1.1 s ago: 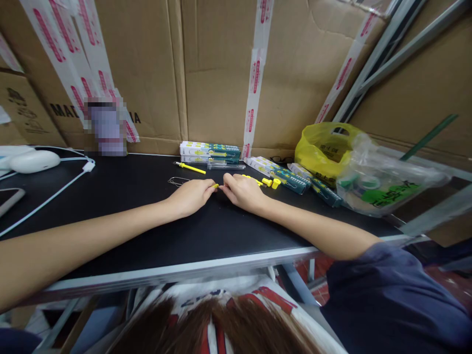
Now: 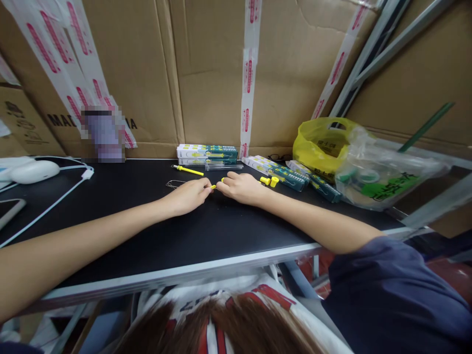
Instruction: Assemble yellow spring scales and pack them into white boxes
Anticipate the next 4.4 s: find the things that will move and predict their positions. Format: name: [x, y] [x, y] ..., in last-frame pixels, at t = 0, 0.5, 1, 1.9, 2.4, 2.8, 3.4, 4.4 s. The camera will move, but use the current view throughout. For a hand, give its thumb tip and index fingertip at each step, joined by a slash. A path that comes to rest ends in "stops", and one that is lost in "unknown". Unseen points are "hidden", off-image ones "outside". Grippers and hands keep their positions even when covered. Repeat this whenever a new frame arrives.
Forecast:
yellow spring scale rod with cap and spring: [213, 187] [213, 191] [212, 189] [211, 188] [214, 199] [215, 189] [203, 172] [197, 174]
left hand: [210, 189]/[209, 196] [209, 192]/[209, 199] [208, 191]/[211, 198] [212, 190]/[212, 189] [219, 202]/[215, 206] [217, 193]/[207, 197] [193, 167]/[196, 160] [200, 155]/[201, 155]
right hand: [221, 188]/[224, 189] [217, 193]/[222, 190] [221, 189]/[221, 189] [214, 192]/[222, 194] [214, 203]/[216, 188] [215, 193]/[221, 193] [219, 183]/[225, 189] [219, 190]/[222, 191]

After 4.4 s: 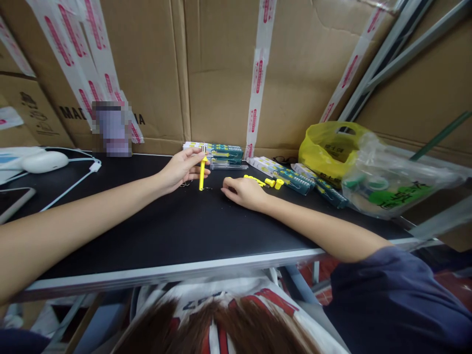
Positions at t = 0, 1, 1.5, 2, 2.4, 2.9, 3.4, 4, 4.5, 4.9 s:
yellow spring scale rod with cap and spring: [202, 172] [207, 181] [204, 181] [203, 184] [202, 186] [202, 189] [206, 186] stops
left hand: [206, 154]/[208, 154] [214, 163]/[215, 160] [211, 160]/[213, 160] [216, 164]/[216, 166] [218, 166]/[217, 168] [220, 170]/[219, 172] [213, 165]/[215, 167] [218, 166]/[217, 166] stops
right hand: [224, 190]/[226, 191] [245, 166]/[249, 167] [257, 172]/[257, 172] [262, 179]/[260, 179] [265, 182]/[264, 181] [262, 181]/[264, 181] [252, 175]/[253, 176] [251, 173]/[249, 173] [259, 179]/[255, 177] [262, 176]/[259, 176]

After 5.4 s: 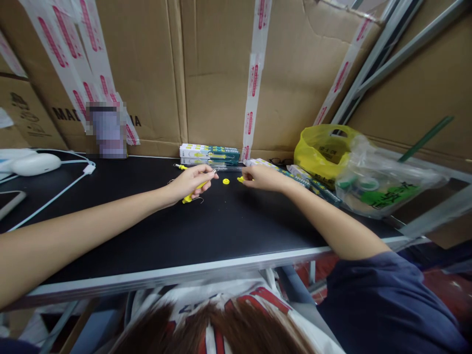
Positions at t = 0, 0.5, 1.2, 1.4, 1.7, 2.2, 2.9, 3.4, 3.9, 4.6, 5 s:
yellow spring scale rod with cap and spring: [198, 187] [202, 184] [189, 208] stops
small yellow plastic indicator piece: [241, 180] [232, 178] [231, 179] [231, 181] [228, 183] [219, 180] [220, 178] [218, 177] [219, 178] [222, 176] [221, 181]
left hand: [218, 174]/[216, 178] [222, 186]/[214, 189] [223, 189]/[212, 191] [222, 189]/[212, 191] [222, 186]/[210, 189] [217, 179]/[209, 185] [216, 179]/[208, 181] [216, 181]/[207, 181] [215, 180]/[207, 181] [213, 181]/[206, 182] [214, 185]/[206, 185]
right hand: [246, 183]/[248, 183] [228, 179]/[228, 179] [229, 181]/[228, 181] [227, 183]/[227, 183] [225, 186]/[226, 184] [219, 187]/[221, 180] [217, 185]/[221, 179] [218, 181]/[220, 178] [218, 184]/[222, 180] [220, 179]/[228, 184] [220, 184]/[224, 186]

